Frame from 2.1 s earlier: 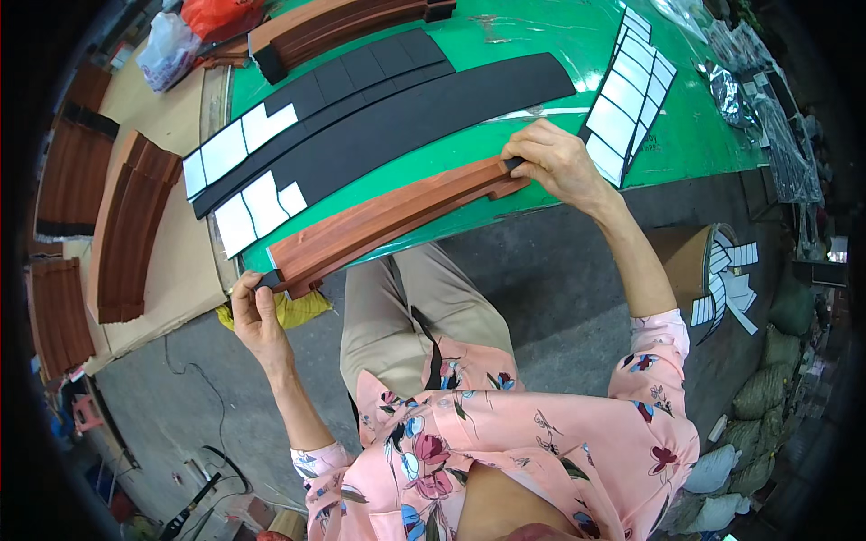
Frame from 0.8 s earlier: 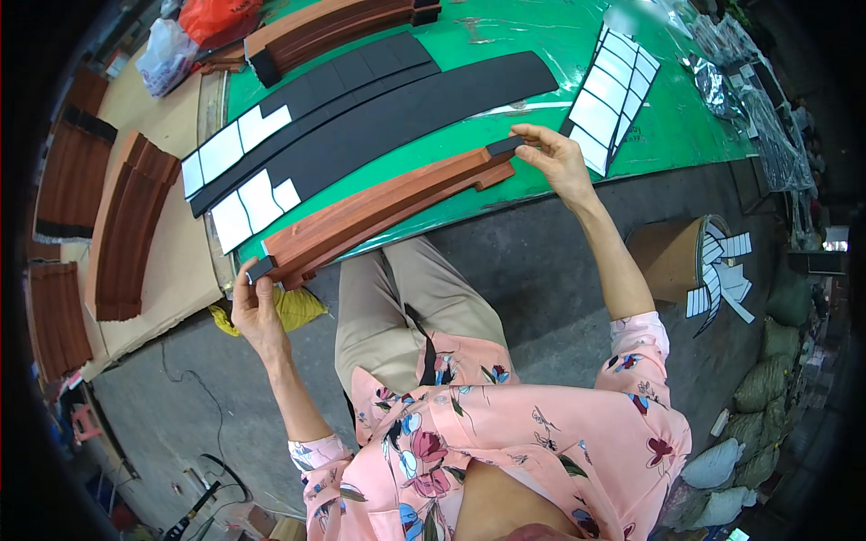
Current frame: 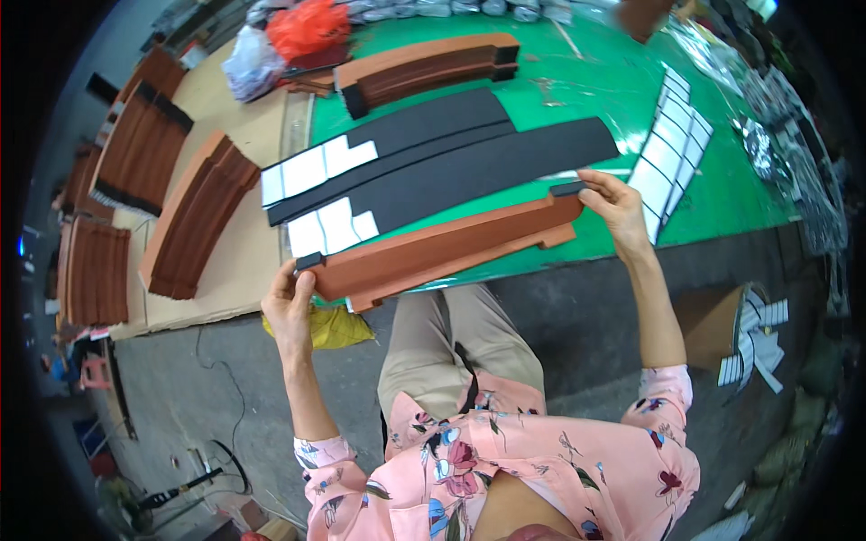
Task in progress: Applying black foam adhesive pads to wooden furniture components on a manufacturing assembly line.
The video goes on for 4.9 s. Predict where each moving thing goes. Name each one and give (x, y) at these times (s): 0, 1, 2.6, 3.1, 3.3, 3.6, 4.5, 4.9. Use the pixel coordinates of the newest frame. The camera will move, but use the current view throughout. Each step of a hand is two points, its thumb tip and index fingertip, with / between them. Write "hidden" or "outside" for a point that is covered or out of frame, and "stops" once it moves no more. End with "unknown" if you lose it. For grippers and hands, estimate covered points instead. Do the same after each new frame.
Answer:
curved reddish wooden panel: (444, 252) (423, 46) (447, 50) (422, 51) stops
left hand: (304, 271)/(298, 258) (325, 84)/(324, 77) (330, 76)/(321, 61) (343, 311)/(338, 288) (359, 320)/(345, 294) (344, 305)/(332, 288) (297, 248)/(293, 232) (367, 219)/(363, 210)
right hand: (581, 194)/(578, 174) (524, 39)/(523, 27) (493, 36)/(497, 36) (594, 205)/(589, 195) (571, 247)/(575, 222) (583, 234)/(587, 213) (548, 151)/(543, 141) (373, 144)/(369, 134)

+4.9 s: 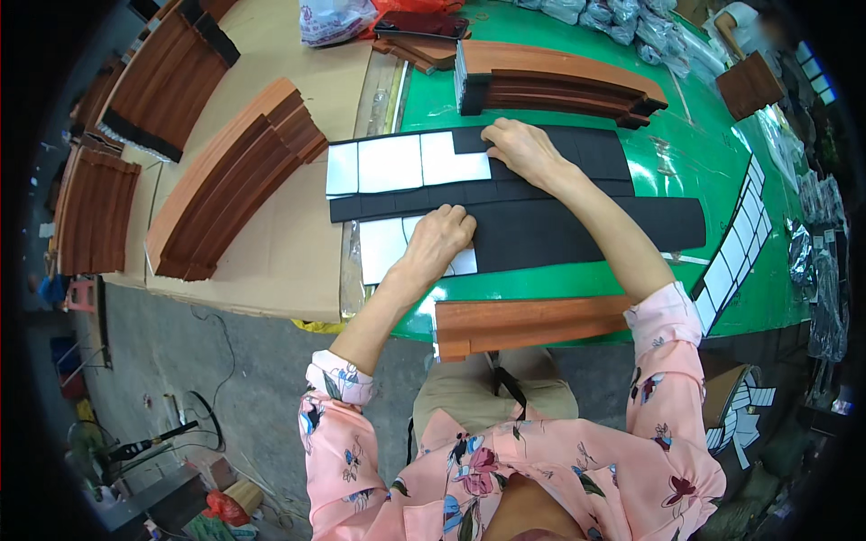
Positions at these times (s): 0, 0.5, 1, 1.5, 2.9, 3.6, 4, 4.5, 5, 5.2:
curved reddish wooden panel: (548, 326) (548, 326) (548, 326) (548, 326) (573, 330) (563, 329) (566, 329) (570, 330) (584, 333) (581, 330)
small black foam pad: hidden hidden (495, 113) (590, 227) (680, 311) (654, 312) stops
left hand: (464, 242)/(464, 231) (461, 251)/(465, 241) (459, 245)/(460, 232) (448, 223)/(453, 216) (661, 365)/(653, 325) (643, 354)/(647, 322) (645, 354)/(647, 323) (643, 356)/(646, 327) (645, 349)/(650, 318) (641, 340)/(650, 310)
right hand: (491, 154)/(489, 141) (484, 153)/(486, 152) (503, 117)/(498, 126) (603, 228)/(588, 233) (681, 320)/(681, 306) (665, 316)/(665, 303) (664, 316)/(665, 303) (663, 318)/(664, 301) (668, 321)/(673, 302) (663, 321)/(666, 307)

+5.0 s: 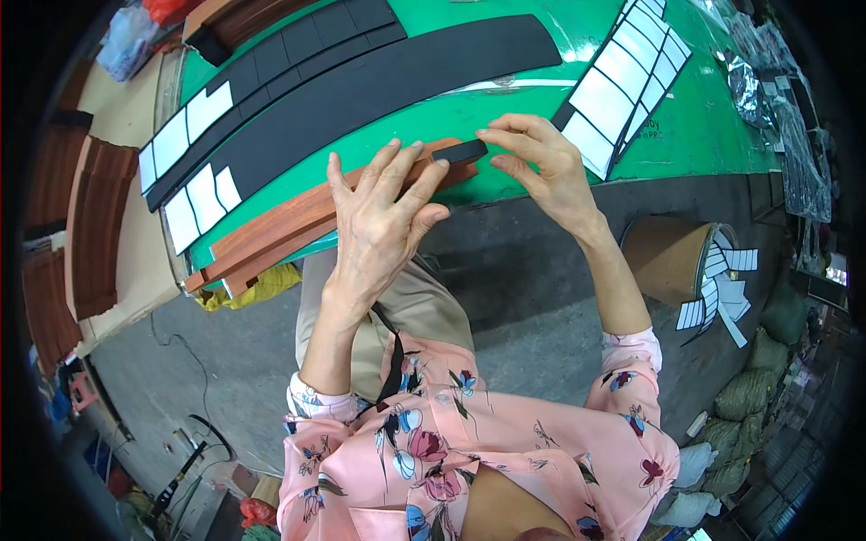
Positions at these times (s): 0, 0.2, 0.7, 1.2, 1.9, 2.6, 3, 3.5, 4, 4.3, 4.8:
curved reddish wooden panel: (322, 220) (319, 218) (301, 231) (301, 231) (279, 232) (276, 233) (280, 231) (300, 220) (317, 214) (317, 216) (251, 64)
small black foam pad: hidden hidden (452, 182) (324, 259) (222, 273) (224, 266) (228, 262) (232, 257) (221, 267) (212, 270) hidden
left hand: (447, 213)/(443, 168) (442, 203)/(437, 158) (434, 190)/(429, 142) (302, 275)/(257, 207) (215, 289)/(181, 256) (223, 282)/(179, 242) (224, 284)/(179, 244) (220, 278)/(208, 269) (214, 282)/(206, 272) (181, 288)/(188, 269) (140, 179)/(141, 159)
right hand: (493, 165)/(482, 135) (489, 168)/(467, 145) (508, 159)/(498, 125) (321, 300)/(306, 265) (219, 293)/(202, 274) (223, 277)/(206, 266) unknown

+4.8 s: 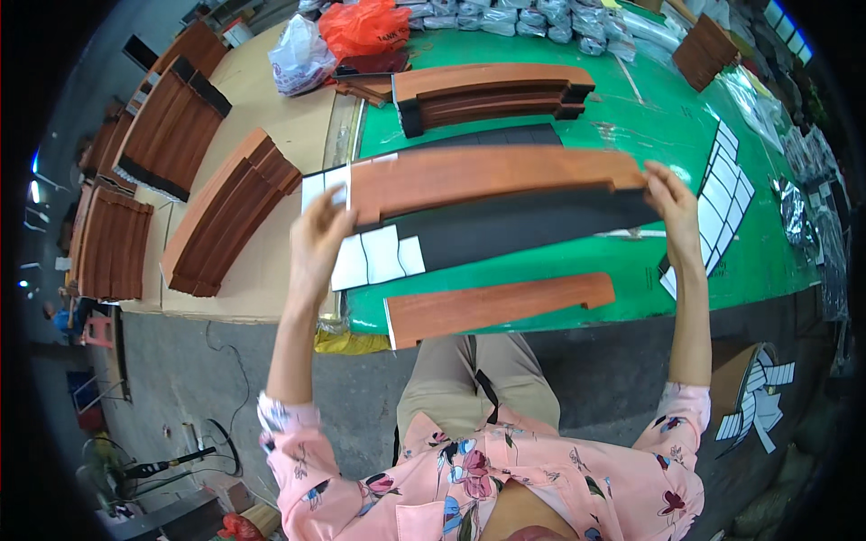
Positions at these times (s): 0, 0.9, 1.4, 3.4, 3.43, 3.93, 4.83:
curved reddish wooden panel: (498, 172) (487, 74) (478, 73) stops
small black foam pad: hidden hidden hidden hidden hidden (412, 156) (446, 157)
left hand: (354, 210)/(347, 190) (395, 93)/(389, 90) (323, 276)/(322, 256) (412, 242)/(412, 235) (410, 241)/(411, 234) (411, 238)/(413, 226) (315, 302)/(322, 286)
right hand: (652, 179)/(645, 166) (603, 76)/(607, 69) (654, 173)/(650, 156) (451, 194)/(447, 184) (446, 188)/(443, 179) (428, 162)/(427, 156) (445, 148)/(441, 153)

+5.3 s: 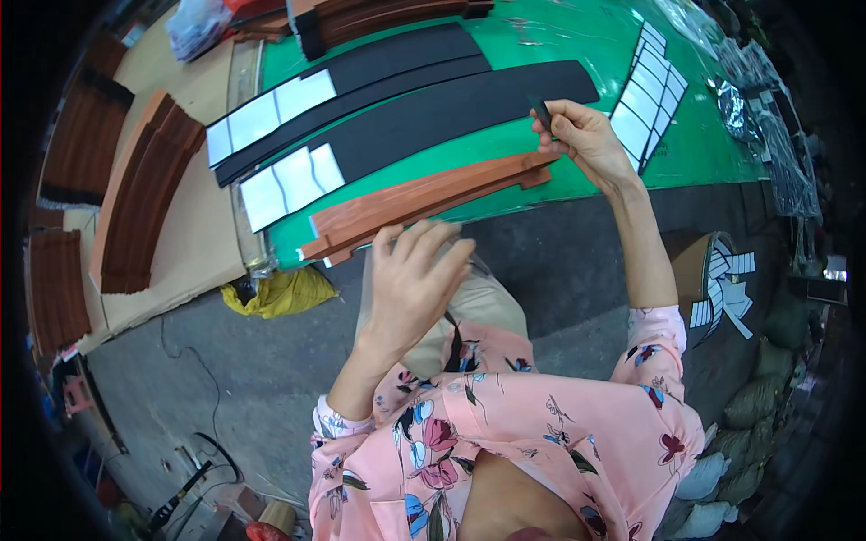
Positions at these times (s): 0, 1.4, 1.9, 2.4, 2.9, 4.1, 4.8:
small black foam pad: (541, 114) (540, 160) stops
left hand: (457, 267)/(462, 241) (523, 200)/(531, 178) stops
right hand: (547, 118)/(527, 113) (551, 170)/(545, 152) (550, 170)/(544, 153) (555, 166)/(547, 153) stops

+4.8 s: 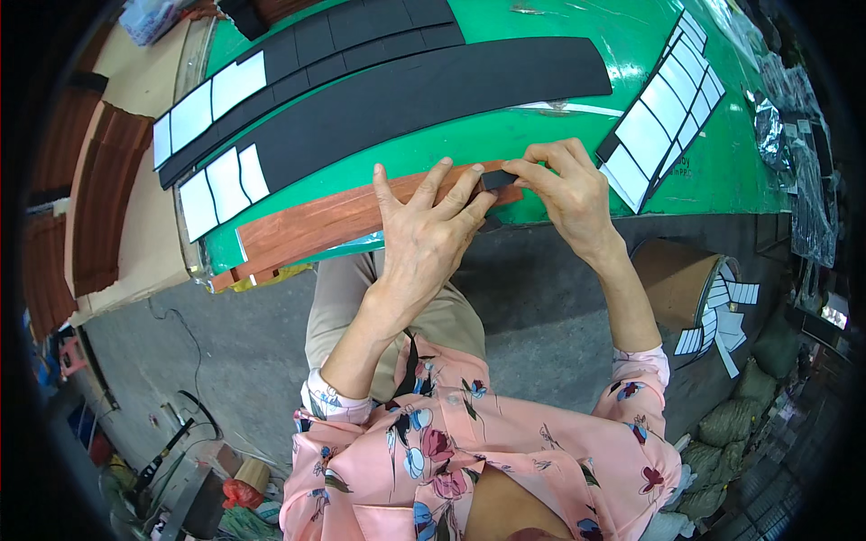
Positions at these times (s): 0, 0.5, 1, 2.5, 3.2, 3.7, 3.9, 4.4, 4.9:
curved reddish wooden panel: (363, 230) (362, 229) (358, 224) (299, 263) (342, 232) stops
small black foam pad: hidden hidden hidden (327, 357) (237, 277) (241, 273) stops
left hand: (475, 218)/(486, 196) (474, 220)/(486, 196) (468, 221)/(487, 200) (256, 340)/(231, 310) (250, 280)/(236, 260) stops
right hand: (528, 179)/(515, 164) (525, 183)/(512, 164) (534, 194)/(525, 167) (339, 367)/(324, 345) (250, 283)/(236, 270) (251, 279)/(235, 266) (251, 280)/(234, 267) (252, 278)/(236, 268) (256, 268)/(240, 254)

